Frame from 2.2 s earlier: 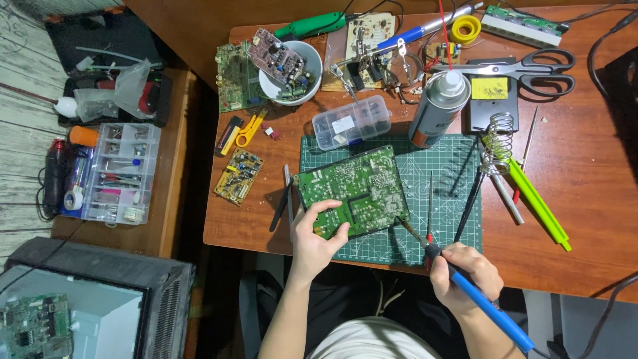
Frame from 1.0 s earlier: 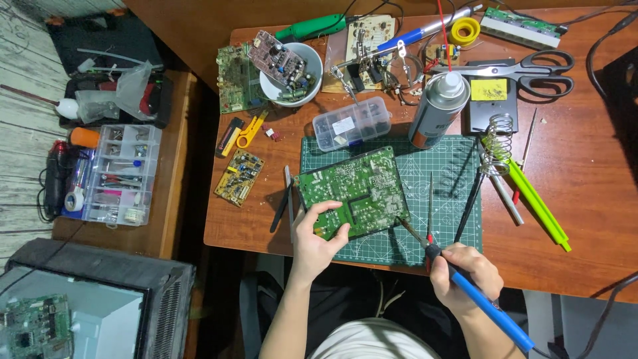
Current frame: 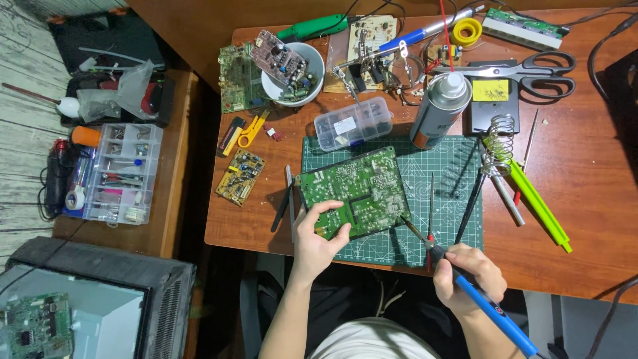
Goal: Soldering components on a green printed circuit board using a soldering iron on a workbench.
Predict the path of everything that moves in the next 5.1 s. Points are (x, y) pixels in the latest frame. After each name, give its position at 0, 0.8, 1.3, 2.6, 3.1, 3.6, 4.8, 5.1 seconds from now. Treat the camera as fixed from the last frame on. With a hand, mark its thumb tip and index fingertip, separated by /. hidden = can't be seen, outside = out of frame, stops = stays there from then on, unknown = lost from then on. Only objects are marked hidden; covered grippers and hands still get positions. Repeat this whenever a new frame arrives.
blue-handled soldering iron: (469, 285) (468, 284) (472, 286) (473, 285) (469, 282) (472, 282) (482, 283) (482, 284)
right hand: (444, 257)/(450, 258) (445, 257)/(450, 259) (448, 257)/(454, 259) (449, 258)/(456, 258) (445, 256)/(451, 254) (449, 258)/(456, 256) (459, 258)/(465, 255) (459, 257)/(466, 256)

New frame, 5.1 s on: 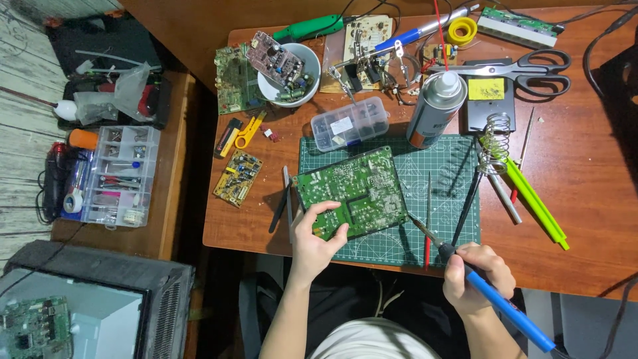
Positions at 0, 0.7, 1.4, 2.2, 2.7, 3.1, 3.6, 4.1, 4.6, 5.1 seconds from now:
blue-handled soldering iron: (480, 282) (471, 284) (467, 288) (467, 288) (470, 287) (473, 285) (475, 283) stops
right hand: (456, 256)/(463, 255) (447, 256)/(451, 257) (445, 260)/(452, 264) (444, 262)/(449, 263) (448, 257)/(452, 258) (448, 257)/(453, 257) (450, 256)/(454, 254) (453, 256)/(459, 253) stops

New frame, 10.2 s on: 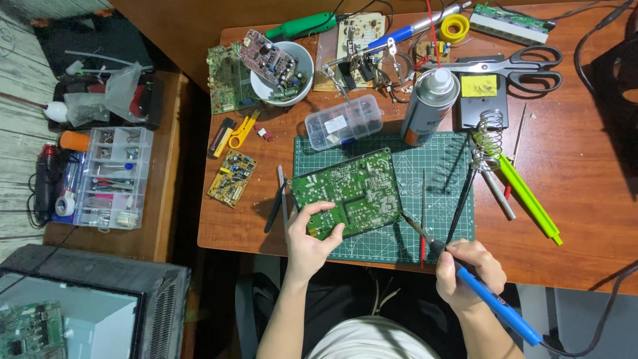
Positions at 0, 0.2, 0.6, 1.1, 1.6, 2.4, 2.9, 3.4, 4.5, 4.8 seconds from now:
blue-handled soldering iron: (471, 280) (470, 280) (471, 280) (475, 285) (457, 281) (428, 277) (427, 280) (429, 282) (441, 278) (444, 278)
left hand: (339, 225)/(332, 208) (339, 225)/(332, 208) (338, 224)/(332, 207) (338, 223)/(333, 204) (336, 223)/(319, 194) (341, 226)/(322, 204) (342, 227)/(323, 202) (341, 228)/(323, 196) stops
right hand: (447, 254)/(452, 251) (446, 254)/(451, 253) (449, 254)/(454, 253) (453, 257)/(458, 256) (438, 259)/(444, 253) (414, 262)/(421, 260) (411, 265)/(418, 263) (413, 265)/(419, 263) (419, 257)/(425, 257) (423, 253)/(427, 254)

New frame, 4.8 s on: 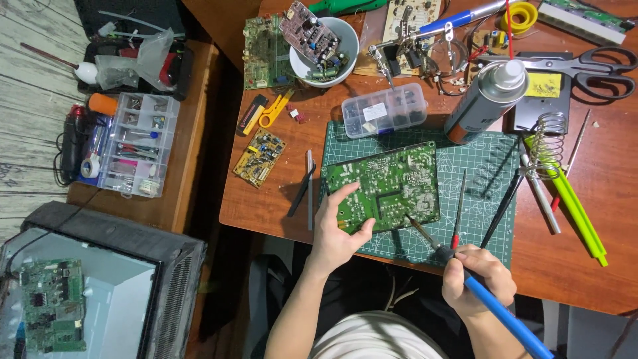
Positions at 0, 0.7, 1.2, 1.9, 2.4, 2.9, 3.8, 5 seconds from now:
blue-handled soldering iron: (477, 287) (480, 287) (474, 290) (471, 296) stops
right hand: (457, 258)/(461, 260) (459, 260)/(463, 262) (456, 265)/(461, 267) (453, 271)/(458, 271) (447, 267)/(452, 268) (450, 274)/(454, 274) (449, 270)/(454, 270) (449, 268)/(455, 270)

